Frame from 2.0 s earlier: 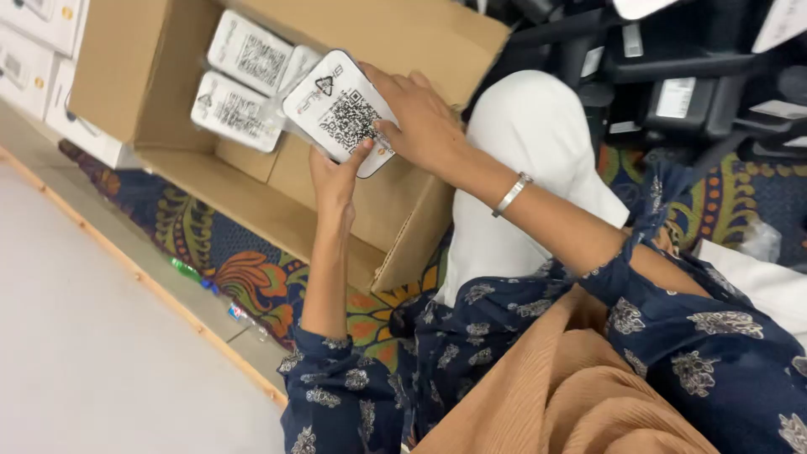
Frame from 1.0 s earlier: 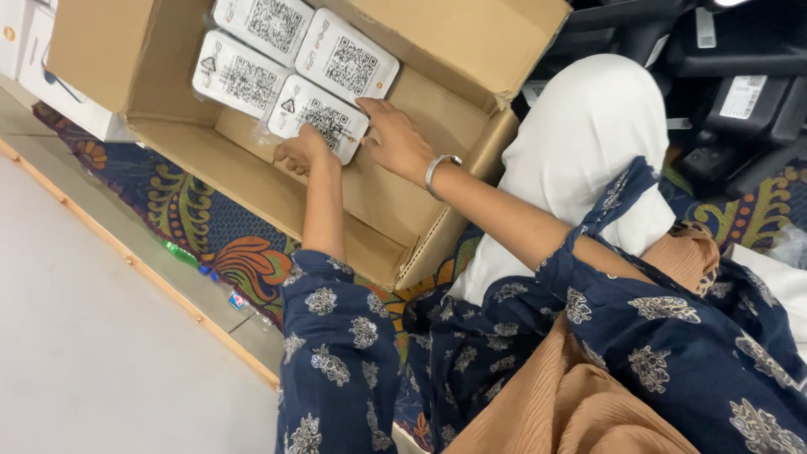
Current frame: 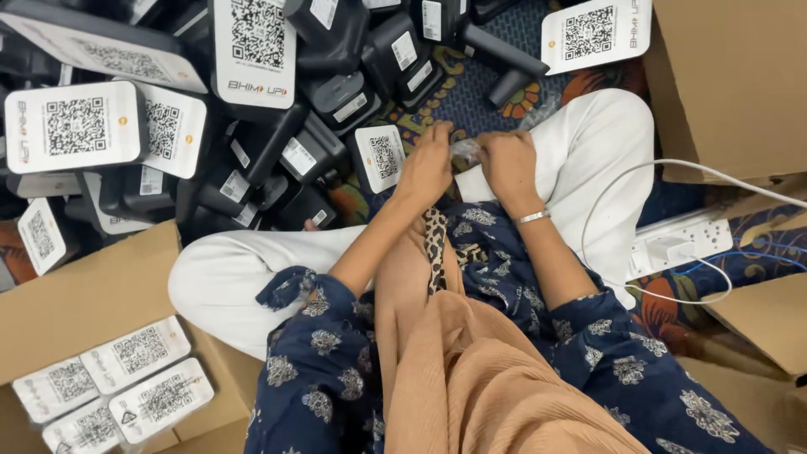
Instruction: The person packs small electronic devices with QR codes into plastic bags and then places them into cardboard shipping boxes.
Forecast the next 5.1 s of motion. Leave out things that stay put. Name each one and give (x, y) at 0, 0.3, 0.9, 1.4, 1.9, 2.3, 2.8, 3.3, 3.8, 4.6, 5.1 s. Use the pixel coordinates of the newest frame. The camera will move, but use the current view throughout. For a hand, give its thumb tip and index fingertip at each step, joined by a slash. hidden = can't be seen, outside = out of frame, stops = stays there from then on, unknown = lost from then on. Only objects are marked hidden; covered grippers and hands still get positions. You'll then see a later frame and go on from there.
clear plastic bag: (465, 153) (483, 116) (474, 94) (432, 69) (445, 68) (472, 77) (470, 96) (425, 66) (429, 63) (416, 67) (461, 116)
black device with white QR code face: (507, 63) (507, 63) (507, 63) (507, 63) (507, 63) (507, 63) (507, 63) (507, 63) (507, 63) (541, 48) (636, 110)
left hand: (445, 154)/(446, 124) (464, 137)/(461, 107) (424, 82)/(445, 81) (339, 73)/(359, 58) (347, 67)/(372, 55) (371, 68)/(399, 65) (376, 77)/(390, 62) (527, 148)/(516, 89) (469, 137)/(479, 136) (470, 134)/(480, 111) (498, 134)/(530, 108)
right hand: (476, 155)/(476, 145) (499, 90)/(482, 97) (566, 70)/(540, 73) (569, 82)/(558, 83) (563, 82)/(542, 92) (554, 100)/(534, 80) (586, 111)/(514, 55) (522, 112)/(515, 53) (600, 77)/(584, 76) (527, 74)/(557, 78) (703, 86)/(680, 56)

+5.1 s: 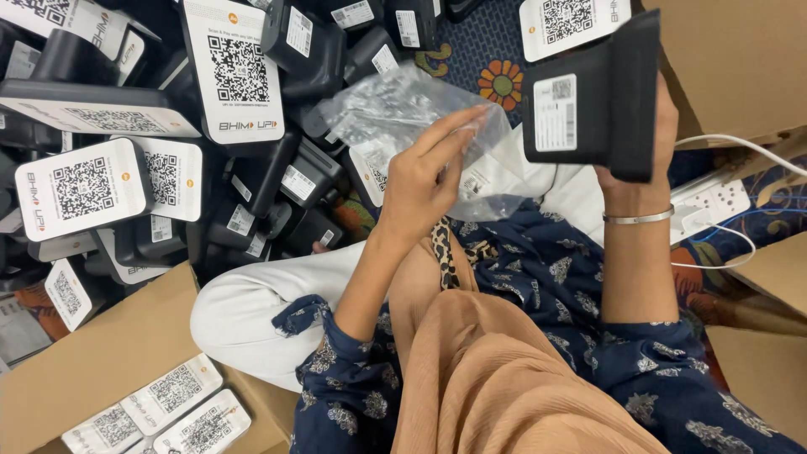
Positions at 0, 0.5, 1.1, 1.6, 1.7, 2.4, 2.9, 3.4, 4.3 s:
clear plastic bag: (422, 136) (467, 148) (450, 136) (441, 121) (436, 118) (423, 113) (422, 136) (263, 144) (176, 396)
black device with white QR code face: (593, 103) (533, 115) (431, 141) (398, 147) (408, 144) (416, 145) (415, 163) (190, 203) (136, 437)
left hand: (457, 149)/(479, 121) (448, 150)/(452, 96) (483, 192)/(521, 131) (469, 158)/(463, 101) (441, 157)/(441, 90) (420, 142)/(431, 93) (436, 140)/(418, 119) (207, 186)/(218, 153) (212, 377)/(193, 387)
right hand: (654, 70)/(627, 44) (598, 68)/(583, 60) (486, 144)/(494, 149) (460, 124)/(465, 120) (447, 115)/(451, 114) (447, 107)/(460, 68) (442, 97)/(450, 83) (292, 165)/(298, 93) (194, 393)/(154, 388)

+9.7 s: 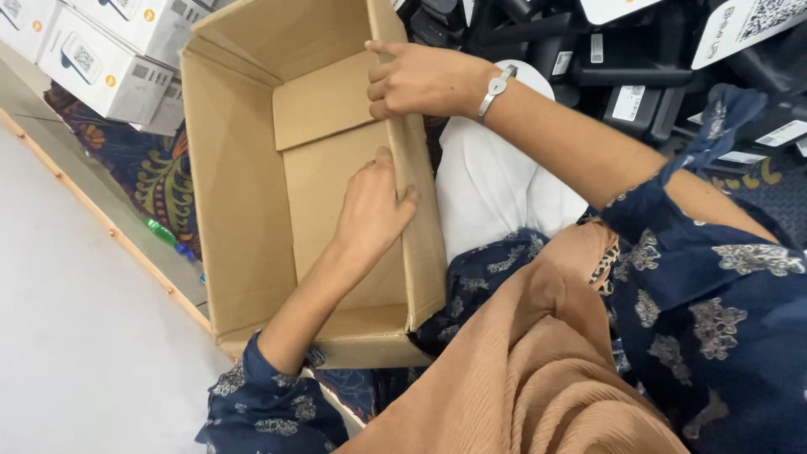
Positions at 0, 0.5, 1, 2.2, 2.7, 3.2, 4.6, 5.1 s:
open cardboard box with folded-in flaps: (315, 183) (304, 186) (526, 106) stops
clear plastic bag: hidden hidden hidden hidden outside (761, 190) (761, 160) (759, 127)
left hand: (411, 188)/(388, 172) (408, 189)/(395, 173) (542, 80)/(552, 69) outside outside (756, 112)/(730, 119) (728, 135)/(728, 139) (717, 112)/(714, 123)
right hand: (398, 103)/(392, 109) (394, 127)/(393, 134) (588, 63)/(572, 23) outside outside outside outside (776, 229)/(733, 204)

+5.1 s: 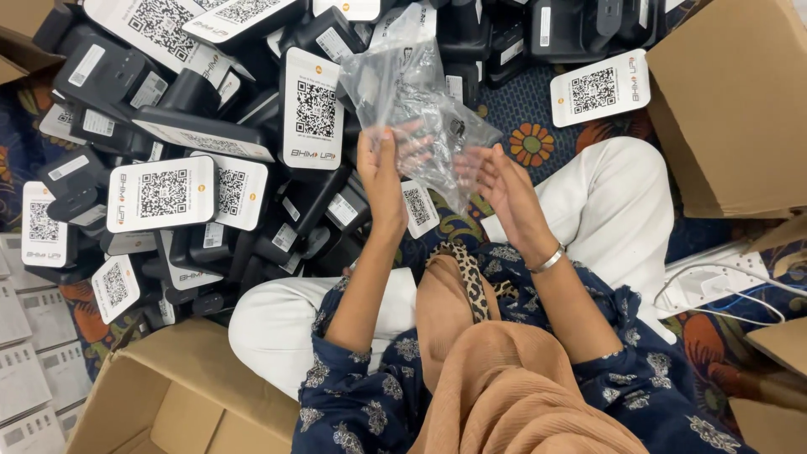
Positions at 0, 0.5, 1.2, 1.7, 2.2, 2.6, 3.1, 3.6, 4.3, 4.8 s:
clear plastic bag: (416, 111) (480, 134) (473, 138) (466, 148) (427, 135) (416, 148) (408, 151) (421, 149) (427, 154) (429, 157)
black device with white QR code face: (599, 88) (599, 88) (599, 88) (599, 88) (599, 88) (599, 88) (585, 84) (519, 115) (579, 178) (536, 190)
left hand: (385, 131)/(395, 134) (392, 118)/(394, 109) (396, 113)/(400, 107) (376, 113)/(379, 122) (494, 168)/(455, 121) (445, 179)/(456, 168) (448, 186)/(454, 181) (422, 175)/(443, 130) (471, 165)/(487, 121) (479, 168)/(501, 120)
right hand: (501, 146)/(471, 150) (559, 161)/(550, 173) (544, 179)/(521, 106) (517, 195)/(506, 108) (475, 192)/(499, 118) (550, 127)/(543, 125) (546, 110)/(553, 112) (540, 139)/(537, 149) (640, 120)/(586, 128) (583, 130)/(550, 136)

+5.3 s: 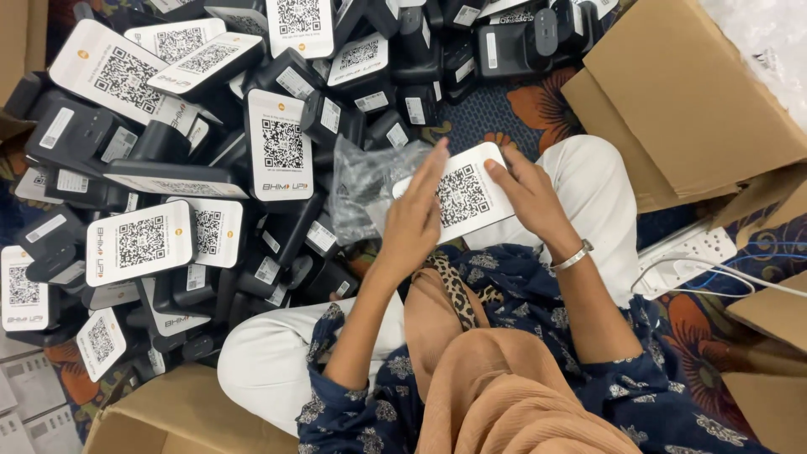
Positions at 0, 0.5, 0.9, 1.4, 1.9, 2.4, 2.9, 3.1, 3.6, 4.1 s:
clear plastic bag: (376, 187) (410, 142) (437, 176) (441, 174) (476, 174) (457, 187) (452, 187) (450, 195) (442, 201) (420, 180)
black device with white QR code face: (459, 194) (451, 156) (466, 177) (450, 171) (471, 167) (461, 188) (462, 196) (465, 201) (460, 200) (429, 202)
left hand: (427, 200)/(437, 143) (433, 203)/(447, 142) (478, 213)/(510, 160) (503, 200)/(536, 149) (518, 214)/(547, 166) (405, 157)/(412, 132) (448, 181)/(436, 175) (451, 182)/(438, 159) (455, 202)/(432, 182) (390, 199)/(383, 186)
right hand: (492, 160)/(490, 156) (492, 167)/(489, 146) (505, 194)/(491, 160) (506, 193)/(496, 184) (484, 183)/(491, 178) (482, 160)/(482, 147) (456, 184)/(461, 151) (459, 185)/(459, 173) (476, 172)/(471, 168) (440, 187)/(434, 168)

